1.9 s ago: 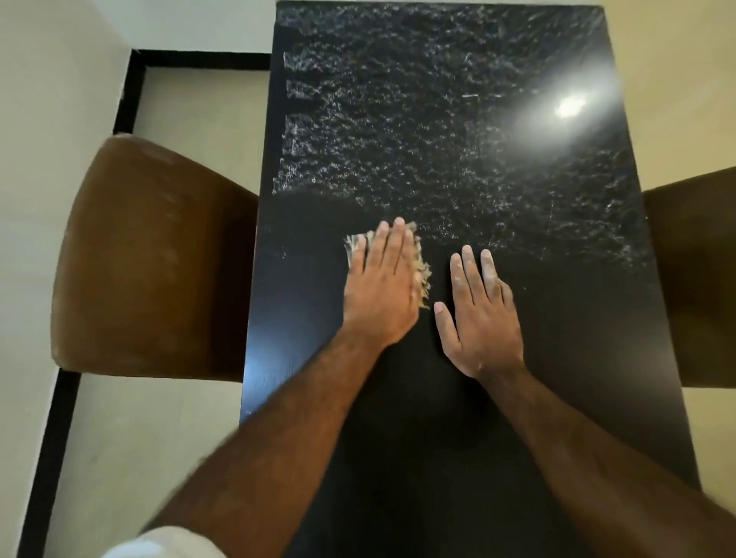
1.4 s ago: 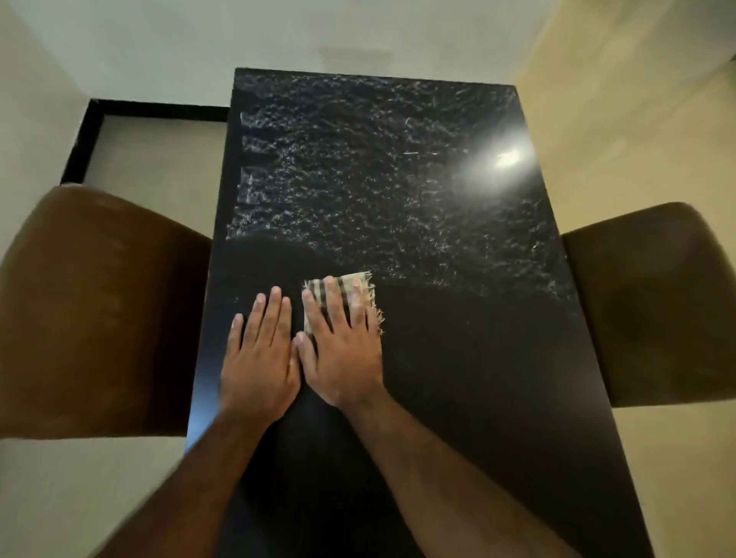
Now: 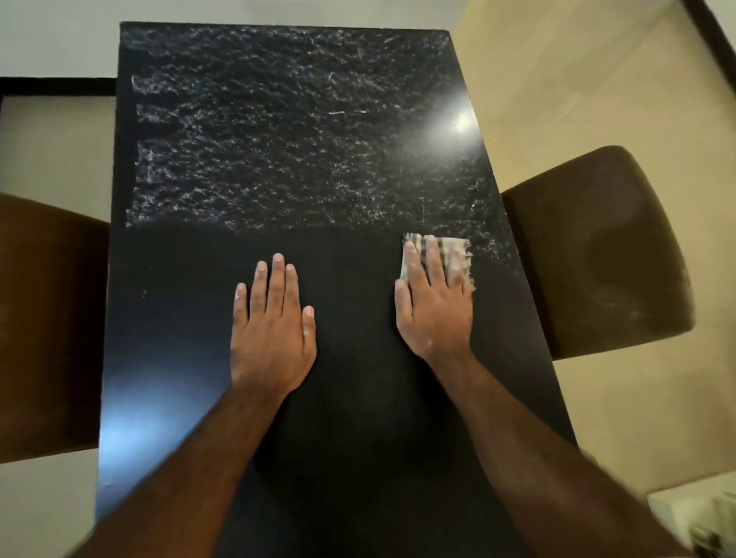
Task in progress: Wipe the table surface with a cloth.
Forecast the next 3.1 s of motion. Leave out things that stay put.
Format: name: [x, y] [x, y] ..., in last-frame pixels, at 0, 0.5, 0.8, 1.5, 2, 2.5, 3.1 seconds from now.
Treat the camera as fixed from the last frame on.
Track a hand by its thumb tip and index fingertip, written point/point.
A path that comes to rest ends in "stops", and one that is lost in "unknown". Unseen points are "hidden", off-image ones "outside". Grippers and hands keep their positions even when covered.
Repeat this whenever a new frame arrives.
plaid fringed cloth: [437, 266] [504, 249] [461, 273] [534, 345] [506, 509] outside outside
left hand: [305, 306]/[282, 264] [369, 298]/[350, 257] [390, 288]/[369, 249] [388, 292]/[375, 250] [404, 492]/[401, 428] outside outside
right hand: [404, 281]/[419, 243] [474, 261]/[486, 227] [424, 295]/[434, 253] [486, 356]/[519, 319] [447, 518]/[486, 468] outside outside

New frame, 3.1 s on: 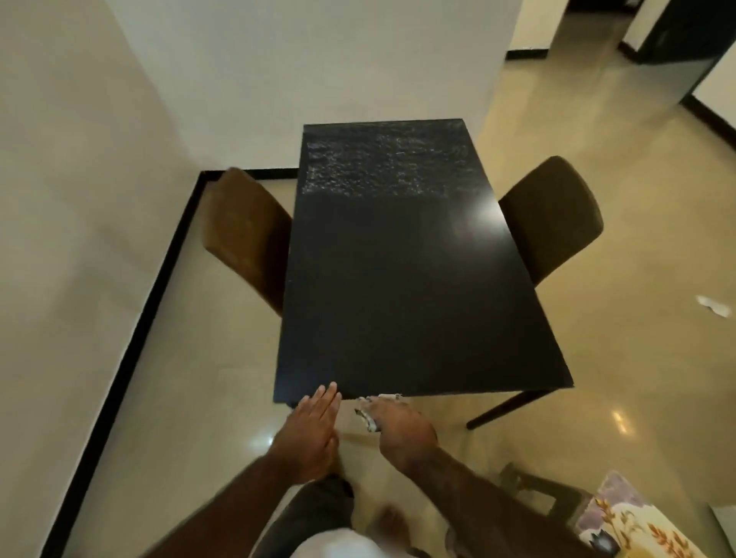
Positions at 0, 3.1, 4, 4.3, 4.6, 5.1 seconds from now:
plaid fringed cloth: [381, 412] [223, 108] [280, 108] [271, 122] [276, 136] [314, 167]
left hand: [340, 424]/[338, 389] [218, 103]/[224, 103] [285, 101]/[311, 101] [285, 117]/[310, 120] [280, 124]/[308, 132] [297, 142]/[323, 142]
right hand: [390, 424]/[365, 388] [219, 101]/[233, 102] [276, 116]/[293, 98] [263, 128]/[283, 117] [265, 138]/[284, 136] [303, 168]/[320, 170]

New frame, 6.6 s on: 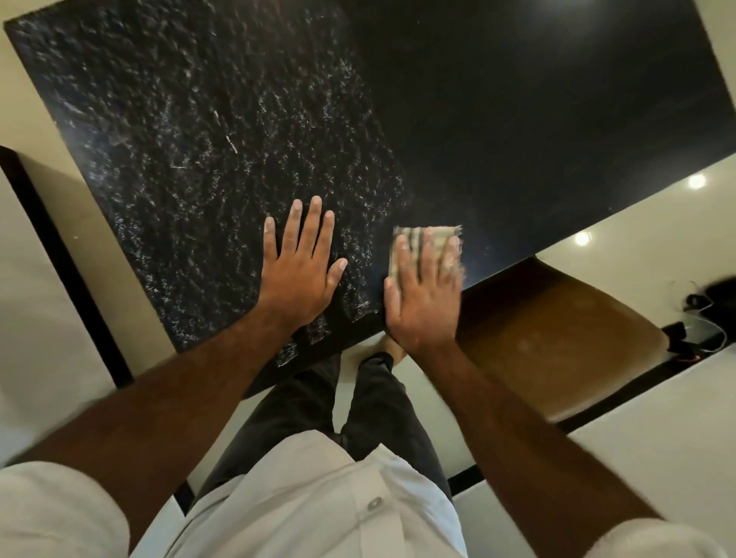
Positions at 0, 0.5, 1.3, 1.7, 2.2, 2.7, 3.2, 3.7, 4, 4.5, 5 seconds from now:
plaid fringed cloth: [427, 258] [432, 240] [389, 286] [461, 237] [451, 222] [377, 210] [366, 197] [393, 183] [355, 110] [326, 131] [336, 172]
left hand: [340, 257]/[322, 210] [338, 256]/[321, 210] [320, 244]/[300, 199] [320, 246]/[300, 199] [319, 246]/[300, 199] [313, 235]/[298, 189] [311, 233]/[289, 188] [310, 230]/[289, 186] [307, 217]/[286, 171] [289, 188]/[267, 144] [286, 187]/[265, 142]
right hand: [392, 277]/[411, 236] [402, 261]/[416, 221] [360, 313]/[368, 270] [429, 252]/[449, 215] [420, 238]/[438, 198] [353, 239]/[356, 197] [339, 227]/[344, 183] [365, 206]/[377, 163] [331, 141]/[333, 98] [303, 162]/[303, 120] [309, 199]/[314, 156]

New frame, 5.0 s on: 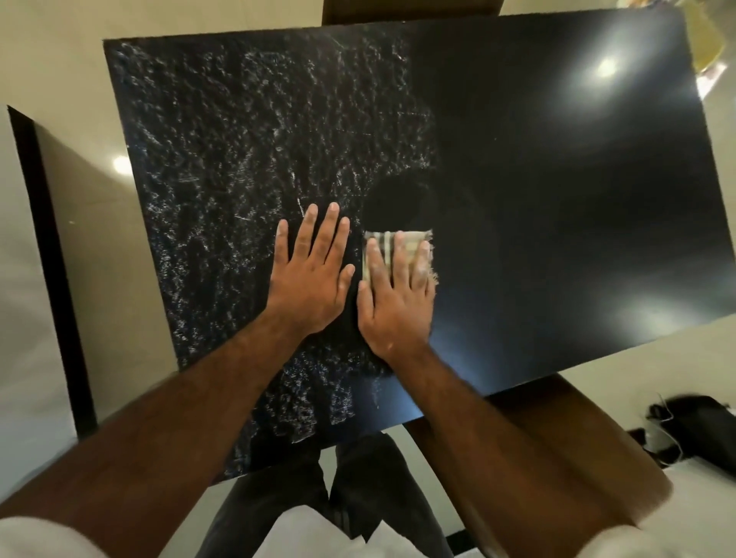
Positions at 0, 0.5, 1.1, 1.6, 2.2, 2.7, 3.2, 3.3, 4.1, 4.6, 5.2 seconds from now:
plaid fringed cloth: [399, 261] [440, 308] [434, 336] [388, 376] [326, 386] [302, 415] [330, 409] [289, 421] [210, 435] [228, 450] [224, 418]
left hand: [348, 264]/[338, 217] [328, 289]/[321, 242] [329, 304]/[322, 262] [394, 376]/[372, 326] [355, 384]/[332, 339] [331, 413]/[308, 369] [359, 415]/[340, 370] [318, 421]/[293, 377] [241, 428]/[205, 387] [262, 450]/[233, 403] [256, 423]/[232, 374]
right hand: [366, 280]/[381, 240] [410, 321]/[431, 283] [403, 351]/[421, 311] [449, 340]/[460, 302] [404, 346]/[413, 301] [409, 341]/[416, 300] [396, 345]/[404, 300] stops

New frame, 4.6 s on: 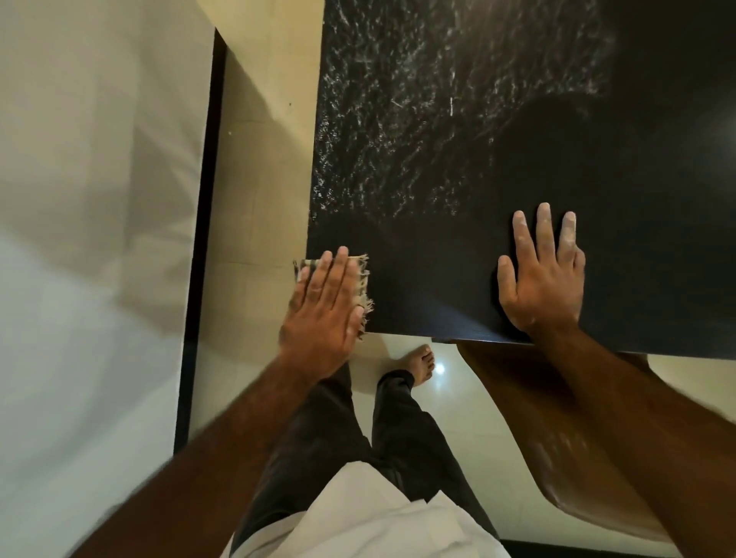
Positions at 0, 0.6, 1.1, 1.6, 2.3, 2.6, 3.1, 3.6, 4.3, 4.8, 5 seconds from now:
plaid fringed cloth: [331, 295] [335, 267] [355, 208] [331, 207] [449, 235] [445, 233] [525, 213] [460, 250] [372, 287] [501, 187] [436, 197]
left hand: [358, 306]/[345, 259] [358, 283]/[353, 232] [383, 219]/[368, 170] [352, 216]/[328, 173] [435, 238]/[425, 186] [372, 245]/[359, 197] [371, 243]/[358, 195] [369, 243]/[359, 195] [334, 211]/[340, 183] [343, 219]/[345, 184] [352, 221]/[350, 184]
right hand: [506, 256]/[528, 213] [507, 255]/[529, 214] [507, 256]/[529, 214] [510, 257]/[533, 215] [507, 249]/[536, 212] [399, 242]/[431, 200] [481, 214]/[513, 184] [420, 269]/[441, 225] [343, 318]/[348, 273] [459, 192]/[484, 158] [396, 215]/[413, 173]

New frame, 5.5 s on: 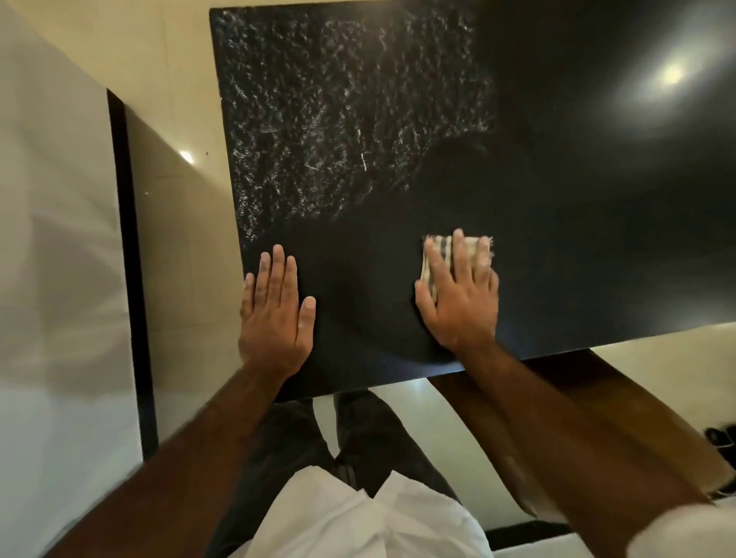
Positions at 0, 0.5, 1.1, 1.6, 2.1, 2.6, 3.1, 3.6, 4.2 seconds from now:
plaid fringed cloth: [457, 268] [378, 273] [369, 211] [450, 154] [543, 147] [462, 172] [467, 91] [513, 79] [478, 130]
left hand: [305, 298]/[284, 258] [325, 286]/[306, 239] [331, 272]/[313, 226] [363, 250]/[345, 203] [386, 228]/[369, 183] [402, 212]/[389, 166] [403, 212]/[389, 166] [402, 212]/[389, 166] [363, 239]/[343, 195]
right hand: [421, 282]/[436, 240] [346, 300]/[352, 253] [337, 232]/[343, 191] [416, 162]/[433, 128] [507, 153]/[529, 127] [430, 192]/[441, 152] [432, 105]/[446, 70] [475, 90]/[494, 62] [447, 151]/[459, 114]

